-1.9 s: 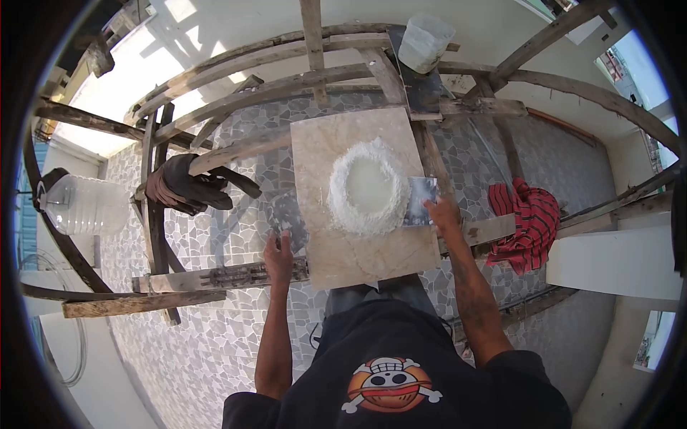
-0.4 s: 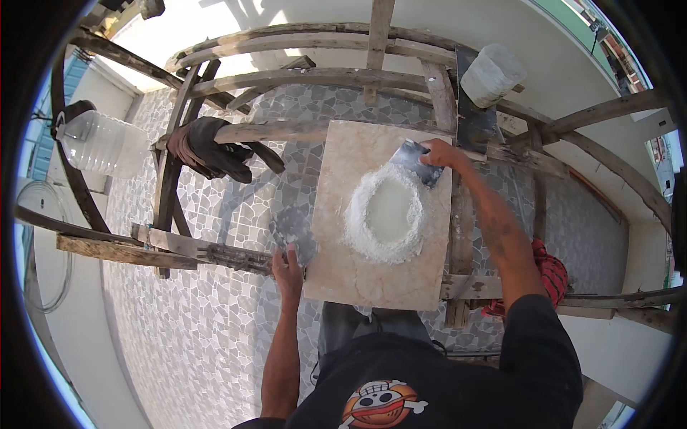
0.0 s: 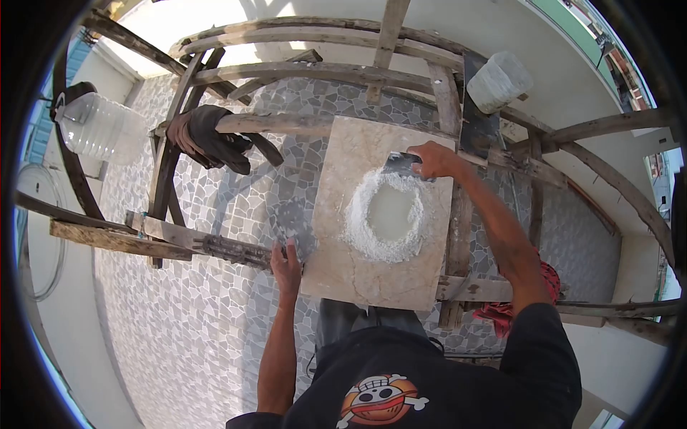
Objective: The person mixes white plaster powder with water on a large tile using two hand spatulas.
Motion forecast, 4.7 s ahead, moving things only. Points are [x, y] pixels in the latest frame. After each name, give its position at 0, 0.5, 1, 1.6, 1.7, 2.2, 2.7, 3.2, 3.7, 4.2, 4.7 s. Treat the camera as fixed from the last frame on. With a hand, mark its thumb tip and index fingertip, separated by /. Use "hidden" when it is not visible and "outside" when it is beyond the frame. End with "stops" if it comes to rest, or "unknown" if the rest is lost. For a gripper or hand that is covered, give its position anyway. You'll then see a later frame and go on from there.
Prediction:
shiny blue-grey metal spatula: [406, 166] [412, 149] [405, 161] [440, 170] [437, 170] [434, 186] [453, 219] [441, 225] [433, 229] [429, 258] [427, 254]
right hand: [416, 168]/[411, 152] [416, 148]/[411, 133] [410, 160]/[405, 148] [445, 169]/[447, 155] [443, 171]/[446, 158] [441, 189]/[446, 173] [458, 220]/[467, 210] [446, 225]/[457, 218] [441, 233]/[453, 221] [437, 264]/[441, 260] [432, 256]/[438, 252]

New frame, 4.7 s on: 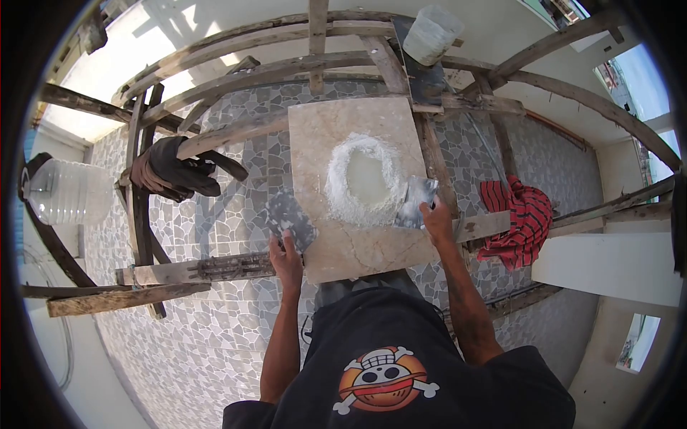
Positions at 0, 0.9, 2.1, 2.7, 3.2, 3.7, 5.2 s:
shiny blue-grey metal spatula: [415, 204] [404, 194] [397, 225] [408, 205] [423, 211] [411, 201] [371, 229]
dark plaster-speckled spatula: [288, 221] [388, 191] [357, 192] [397, 196] [368, 177] [393, 185] [362, 173]
left hand: [287, 233]/[285, 236] [381, 208]/[375, 202] [350, 206]/[344, 203] [391, 207]/[386, 197] [363, 188]/[356, 180] [387, 197]/[382, 189] [347, 182]/[346, 173]
right hand: [421, 204]/[426, 199] [405, 195]/[413, 191] [402, 228]/[401, 225] [406, 209]/[408, 205] [429, 210]/[430, 208] [418, 200]/[423, 195] [374, 234]/[371, 239]

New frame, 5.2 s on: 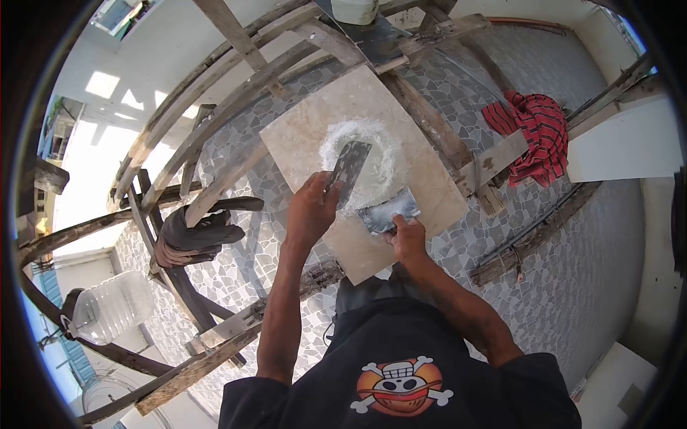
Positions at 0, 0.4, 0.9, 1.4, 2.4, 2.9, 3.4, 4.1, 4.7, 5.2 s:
shiny blue-grey metal spatula: [389, 211] [388, 205] [387, 218] [360, 222] [389, 204] [403, 217] [395, 198] [418, 205] [404, 188] [415, 133]
dark plaster-speckled spatula: [348, 171] [373, 185] [374, 175] [341, 151] [375, 190] [364, 159] [373, 178] [360, 165] [380, 175] [348, 175]
left hand: [337, 187]/[333, 178] [357, 200]/[357, 190] [355, 188]/[358, 179] [320, 165]/[321, 152] [362, 194]/[364, 188] [347, 172]/[348, 159] [359, 189]/[358, 177] [349, 180]/[347, 169] [372, 189]/[367, 178] [345, 193]/[339, 187]
right hand: [393, 215]/[393, 220] [389, 205]/[388, 207] [391, 223]/[390, 223] [364, 228]/[365, 223] [387, 207]/[385, 206] [410, 219]/[409, 219] [403, 199]/[404, 201] [427, 202]/[427, 204] [408, 184]/[410, 186] [418, 130]/[426, 120]

